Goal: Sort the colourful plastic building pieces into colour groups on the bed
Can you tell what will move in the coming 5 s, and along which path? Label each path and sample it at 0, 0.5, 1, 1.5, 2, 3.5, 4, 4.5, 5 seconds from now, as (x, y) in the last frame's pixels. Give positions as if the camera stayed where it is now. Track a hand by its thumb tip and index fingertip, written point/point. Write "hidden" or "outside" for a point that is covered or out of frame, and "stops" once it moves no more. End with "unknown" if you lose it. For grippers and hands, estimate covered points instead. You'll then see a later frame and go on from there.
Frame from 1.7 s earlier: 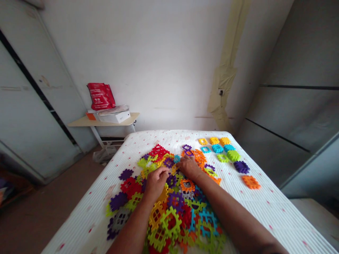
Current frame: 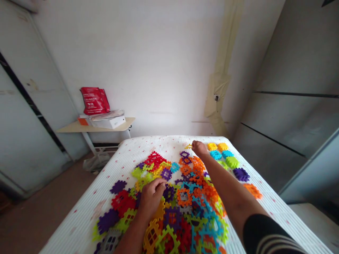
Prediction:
yellow square frame piece: hidden hidden (159, 168) (160, 169) (169, 175) (167, 177) (171, 176) (200, 144) (200, 146)
left hand: (164, 184)/(167, 184) (164, 184)/(167, 184) (162, 188)/(166, 190) (162, 188)/(166, 190) (164, 183)/(165, 190) (166, 184)/(161, 172) (169, 187)/(164, 173) (167, 189)/(169, 185) (167, 189)/(169, 186)
right hand: (195, 147)/(193, 147) (194, 148)/(192, 148) (161, 171)/(157, 172) (164, 165)/(163, 167) (175, 174)/(175, 174) (171, 177)/(172, 172) (169, 181)/(172, 168) (200, 146)/(204, 144) (199, 148)/(202, 146)

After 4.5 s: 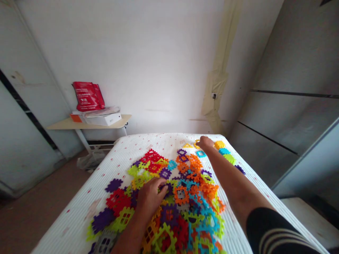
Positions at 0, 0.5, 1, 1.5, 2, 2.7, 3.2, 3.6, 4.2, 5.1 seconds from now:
yellow window piece: hidden hidden (155, 168) (155, 168) (155, 167) (161, 164) (165, 178) (164, 178) (159, 171) (158, 171)
left hand: (164, 187)/(167, 183) (164, 187)/(166, 184) (163, 183)/(164, 182) (148, 181)/(148, 171) (148, 182)/(148, 171) (149, 183)/(150, 171) (157, 180)/(158, 171) (159, 181)/(160, 180) (154, 176)/(154, 177) (152, 176)/(154, 177)
right hand: (198, 144)/(201, 142) (197, 146)/(200, 143) (195, 144)/(198, 140) (163, 171)/(159, 174) (160, 174)/(159, 173) (166, 162)/(166, 164) (168, 171)/(164, 172) (166, 172)/(162, 170) (165, 175)/(162, 165) (160, 183)/(159, 168)

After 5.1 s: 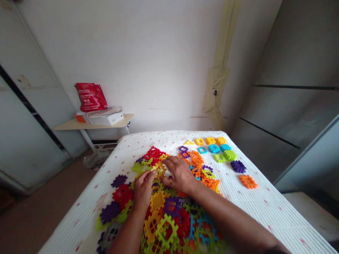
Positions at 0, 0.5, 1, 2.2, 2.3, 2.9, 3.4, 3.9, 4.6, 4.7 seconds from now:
yellow window piece: (160, 167) (165, 167) (212, 133) hidden hidden (220, 140) stops
purple square piece: hidden hidden (170, 181) (170, 181) (170, 181) (158, 179) (172, 166) (172, 168) hidden hidden
left hand: (155, 171)/(156, 172) (155, 172)/(158, 172) (162, 173)/(163, 174) (162, 173)/(162, 175) (159, 172)/(161, 174) (137, 170)/(139, 165) (147, 172)/(147, 166) (148, 173)/(149, 167) (156, 171)/(156, 170) (158, 172)/(158, 173)
right hand: (162, 178)/(161, 164) (164, 174)/(165, 163) (210, 138)/(215, 134) (208, 138)/(211, 134) (204, 134)/(207, 130) (162, 177)/(158, 173) (178, 165)/(174, 162) (172, 174)/(169, 168) (166, 176)/(159, 160) (164, 177)/(156, 160)

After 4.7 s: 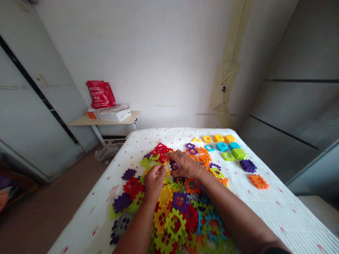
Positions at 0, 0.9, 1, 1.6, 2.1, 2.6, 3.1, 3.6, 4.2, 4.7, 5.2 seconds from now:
yellow square frame piece: (171, 165) (165, 162) (164, 162) (165, 164) (164, 161) (172, 155) (207, 137) stops
left hand: (166, 167)/(166, 168) (160, 165)/(160, 167) (161, 166)/(161, 168) (163, 166)/(163, 169) (161, 166)/(161, 168) (161, 165)/(162, 167) (160, 165)/(161, 167) (161, 165)/(161, 167) (161, 165)/(162, 168) (147, 164)/(150, 162) (148, 164)/(152, 161)
right hand: (172, 172)/(164, 156) (164, 174)/(167, 162) (164, 173)/(166, 160) (174, 169)/(163, 159) (165, 170)/(167, 158) (175, 161)/(172, 149) (213, 139)/(206, 131) (213, 139)/(204, 132) (213, 138)/(204, 133) (178, 163)/(173, 165) (158, 179)/(164, 169)

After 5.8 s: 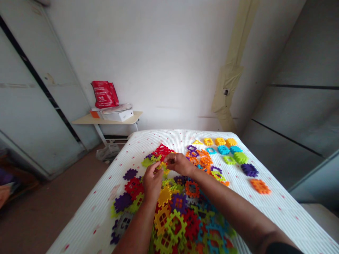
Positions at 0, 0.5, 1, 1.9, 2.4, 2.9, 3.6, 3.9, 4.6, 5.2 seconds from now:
yellow square frame piece: (164, 166) (169, 167) (170, 169) (208, 138) (208, 140) stops
yellow square frame piece: hidden hidden hidden hidden hidden hidden (162, 186) (163, 185) (170, 161) (170, 167)
left hand: (162, 168)/(160, 163) (164, 167)/(163, 169) (165, 167)/(164, 172) (163, 165)/(164, 168) (163, 166)/(164, 169) (163, 166)/(164, 168) (150, 164)/(152, 162) (151, 164)/(154, 162) (165, 168)/(165, 167) (167, 169)/(165, 166)
right hand: (169, 167)/(164, 164) (171, 174)/(167, 160) (168, 176)/(170, 162) (207, 142)/(211, 138) (207, 144)/(210, 140) (206, 141)/(210, 137) (168, 184)/(160, 184) (167, 187)/(162, 185) (172, 165)/(176, 162) (174, 167)/(171, 162)

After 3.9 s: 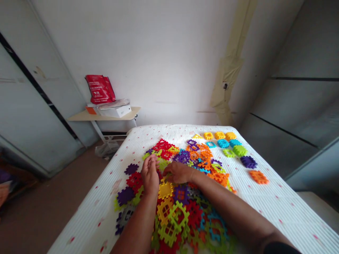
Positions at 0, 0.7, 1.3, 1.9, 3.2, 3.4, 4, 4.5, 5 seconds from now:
yellow square frame piece: (165, 179) (171, 155) (172, 160) (169, 159) (209, 134) stops
solid yellow square piece: (165, 190) (165, 190) (165, 190) (165, 190) (165, 190) (165, 190) (165, 190) (165, 191) (173, 160)
left hand: (152, 158)/(155, 156) (166, 162)/(166, 161) (168, 162)/(166, 160) (167, 162)/(164, 162) (166, 161)/(165, 162) (166, 161)/(165, 162) (158, 159)/(158, 158) (152, 159)/(154, 157) (167, 160)/(166, 160)
right hand: (169, 180)/(163, 179) (173, 158)/(177, 155) (175, 160)/(172, 156) (168, 168)/(169, 158) (209, 137)/(208, 132) (209, 138)/(208, 133) (203, 135)/(202, 130) (164, 198)/(168, 186) (177, 161)/(177, 162)

